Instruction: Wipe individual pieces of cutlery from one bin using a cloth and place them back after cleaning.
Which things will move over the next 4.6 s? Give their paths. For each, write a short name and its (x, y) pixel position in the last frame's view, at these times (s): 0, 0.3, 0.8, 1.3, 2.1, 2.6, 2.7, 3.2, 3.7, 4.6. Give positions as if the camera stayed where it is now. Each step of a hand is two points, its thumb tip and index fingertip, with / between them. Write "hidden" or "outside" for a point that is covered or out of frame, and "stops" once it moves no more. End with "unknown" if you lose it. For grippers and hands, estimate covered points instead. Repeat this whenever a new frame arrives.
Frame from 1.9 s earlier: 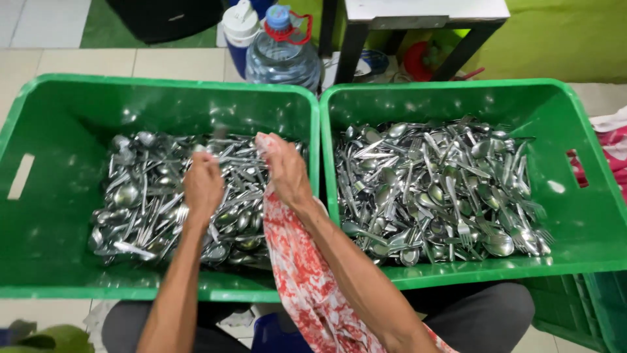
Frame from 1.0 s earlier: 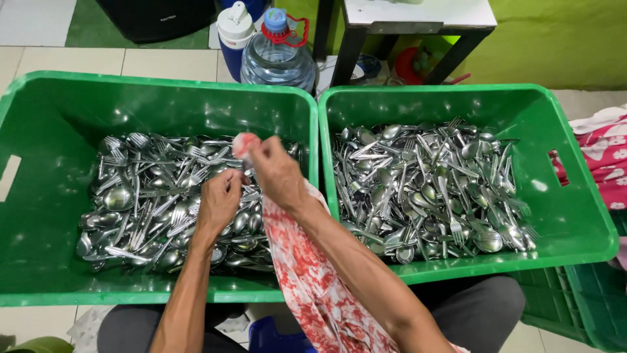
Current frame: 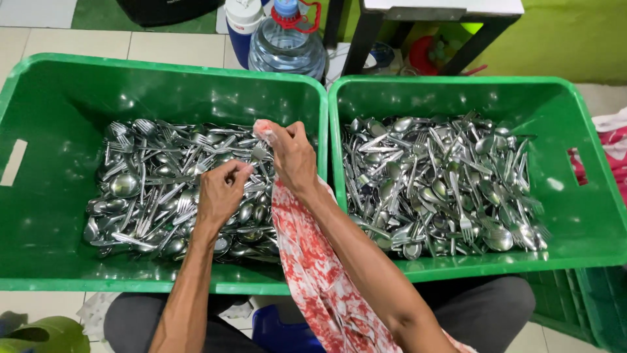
red and white patterned cloth: (313, 265) (312, 267) (305, 257) (306, 260) (308, 262) (303, 268) (305, 272) (303, 268) (301, 252) (302, 270)
steel fork: (250, 164) (241, 163) (230, 151) (266, 170) (255, 160) (223, 163) (213, 166) (212, 167) (238, 188) (243, 170)
left hand: (248, 170)/(251, 175) (245, 169)/(248, 176) (228, 155)/(235, 152) (255, 170)/(258, 168) (241, 147)/(256, 149) (197, 134)/(218, 145) (188, 134)/(208, 147) (169, 142)/(191, 150) (231, 148)/(240, 166) (227, 139)/(256, 142)
right hand: (274, 139)/(268, 129) (258, 148)/(252, 140) (271, 150)/(268, 163) (264, 160)/(261, 157) (259, 160)/(260, 177) (245, 185)/(247, 199) (244, 191)/(247, 207) (239, 187)/(243, 190) (263, 161)/(264, 157) (239, 183)/(239, 188)

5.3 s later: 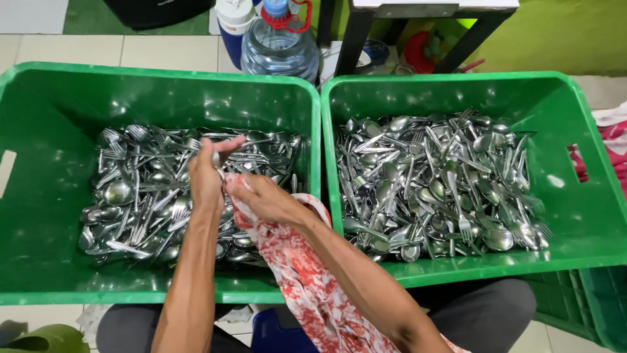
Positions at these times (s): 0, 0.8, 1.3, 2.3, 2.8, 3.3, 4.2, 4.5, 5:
red and white patterned cloth: (304, 275) (301, 273) (303, 273) (304, 258) (304, 278) (297, 273) (298, 284) (304, 289) (297, 265)
steel fork: (224, 176) (248, 149) (249, 154) (260, 162) (249, 202) (213, 169) (199, 185) (259, 105) hidden
left hand: (202, 140)/(235, 144) (236, 167)/(250, 174) (237, 172)/(255, 181) (248, 171)/(257, 174) (231, 158)/(242, 150) (179, 157)/(188, 152) (143, 158)/(149, 157) (208, 133)/(202, 110) (248, 179)/(257, 183)
right hand: (226, 199)/(239, 213) (255, 151)/(249, 137) (255, 158)/(254, 150) (288, 141)/(281, 140) (234, 190)/(244, 204) (252, 165)/(249, 155) (243, 205)/(248, 211) (243, 212)/(247, 211) (266, 152)/(258, 146)

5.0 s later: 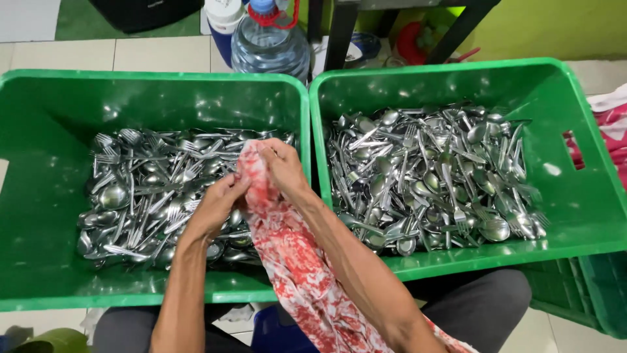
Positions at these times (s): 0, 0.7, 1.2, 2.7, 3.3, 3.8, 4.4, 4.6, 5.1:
red and white patterned cloth: (296, 260) (289, 250) (304, 259) (304, 254) (305, 253) (310, 252) (313, 255) (312, 259) (315, 261)
large round steel serving spoon: (121, 195) (121, 195) (121, 195) hidden (222, 150) (230, 149) (253, 157) (246, 151) (247, 153)
left hand: (245, 176)/(254, 179) (213, 165)/(227, 170) (182, 158)/(186, 158) (169, 206)/(166, 215) (211, 170)/(215, 178) (226, 176)/(235, 183) (243, 180)/(252, 191) (237, 179)/(247, 190) (240, 181)/(252, 193)
right hand: (262, 147)/(254, 142) (251, 162)/(246, 171) (265, 145)/(271, 136) (261, 159)/(256, 135) (266, 155)/(261, 133) (271, 142)/(264, 120) (274, 143)/(269, 124) (261, 155)/(255, 135) (265, 152)/(254, 138)

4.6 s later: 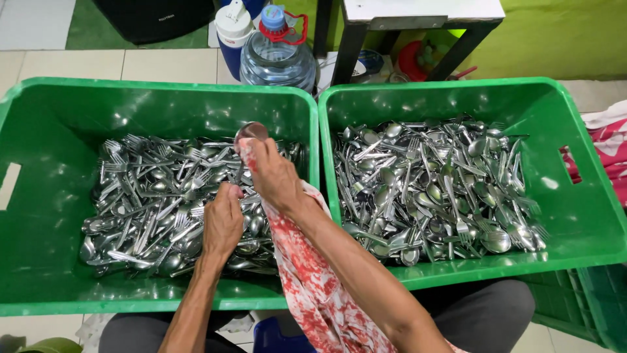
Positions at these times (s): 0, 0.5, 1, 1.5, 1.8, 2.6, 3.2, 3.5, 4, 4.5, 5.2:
large round steel serving spoon: (244, 162) (246, 164) (250, 166) (249, 168) (251, 170) (228, 165) (250, 174) (246, 175) (226, 168) (255, 180) (225, 163)
left hand: (234, 188)/(244, 199) (237, 190)/(249, 203) (240, 190)/(246, 203) (237, 194)/(244, 207) (234, 194)/(243, 207) (218, 188)/(228, 196) (233, 196)/(241, 209) (235, 194)/(242, 205) (219, 191)/(230, 203) (246, 199)/(244, 210) (218, 191)/(228, 201)
right hand: (259, 164)/(253, 144) (262, 161)/(252, 147) (261, 159)/(255, 145) (264, 166)/(256, 153) (281, 146)/(278, 134) (290, 144)/(291, 122) (285, 145)/(278, 123) (265, 151)/(251, 137) (286, 147)/(281, 125) (283, 147)/(270, 133) (286, 146)/(279, 133)

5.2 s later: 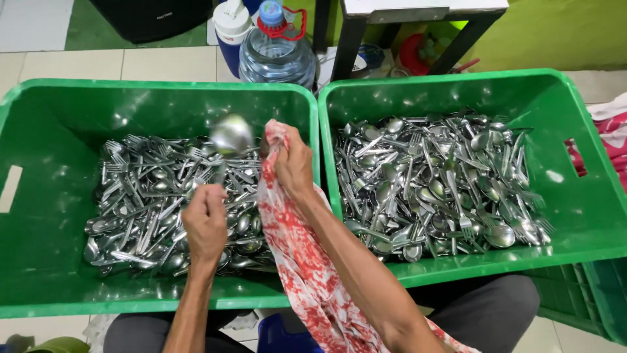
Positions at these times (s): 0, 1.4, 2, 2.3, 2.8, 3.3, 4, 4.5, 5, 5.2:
red and white patterned cloth: (302, 257) (310, 275) (304, 277) (301, 274) (300, 278) (303, 273) (295, 270) (300, 275) (298, 279) (296, 269)
large round steel serving spoon: (222, 163) (271, 148) (233, 175) (217, 179) (179, 186) (240, 176) (233, 173) (234, 174) (218, 172) (207, 178)
left hand: (215, 191)/(226, 201) (262, 157)/(273, 159) (208, 145)/(229, 145) (181, 142)/(210, 142) (116, 167)/(158, 144) (231, 141)/(265, 136) (231, 144)/(234, 134) (220, 136)/(230, 127) (201, 143)/(225, 161) (172, 146)/(196, 166)
right hand: (283, 144)/(276, 131) (273, 145)/(267, 146) (233, 173)/(225, 182) (228, 187)/(230, 200) (249, 169)/(247, 179) (239, 162)/(235, 136) (241, 163)/(238, 158) (231, 163)/(219, 172) (241, 168)/(233, 173) (271, 153)/(257, 153)

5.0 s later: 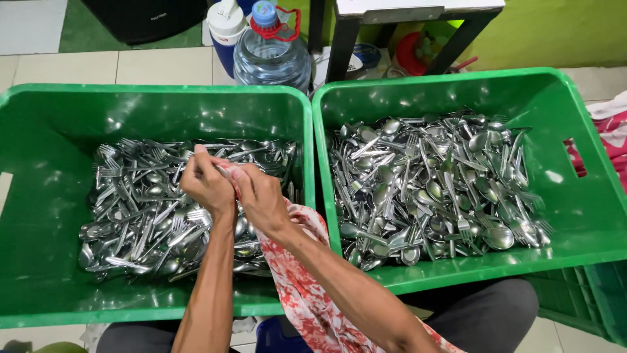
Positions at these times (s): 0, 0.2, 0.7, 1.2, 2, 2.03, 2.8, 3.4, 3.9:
red and white patterned cloth: (299, 284) (296, 274) (299, 287) (302, 286) (303, 289) (303, 288) (301, 294) (292, 261) (287, 254)
large round steel serving spoon: (218, 176) (206, 183) (204, 191) (216, 172) (231, 180) (229, 177) (381, 129) (427, 163) (427, 163)
left hand: (200, 147)/(224, 166) (171, 150)/(195, 170) (167, 153)/(180, 169) (179, 143)/(164, 139) (196, 133)/(225, 127) (191, 132)/(221, 126) (236, 130)/(235, 119) (229, 172)/(239, 186) (223, 166)/(241, 190)
right hand: (240, 172)/(233, 178) (271, 158)/(256, 157) (215, 204)/(223, 202) (229, 202)/(237, 202) (230, 188)/(222, 179) (229, 191)/(221, 182) (239, 203)/(237, 203) (256, 162)/(255, 165) (248, 178)/(251, 175)

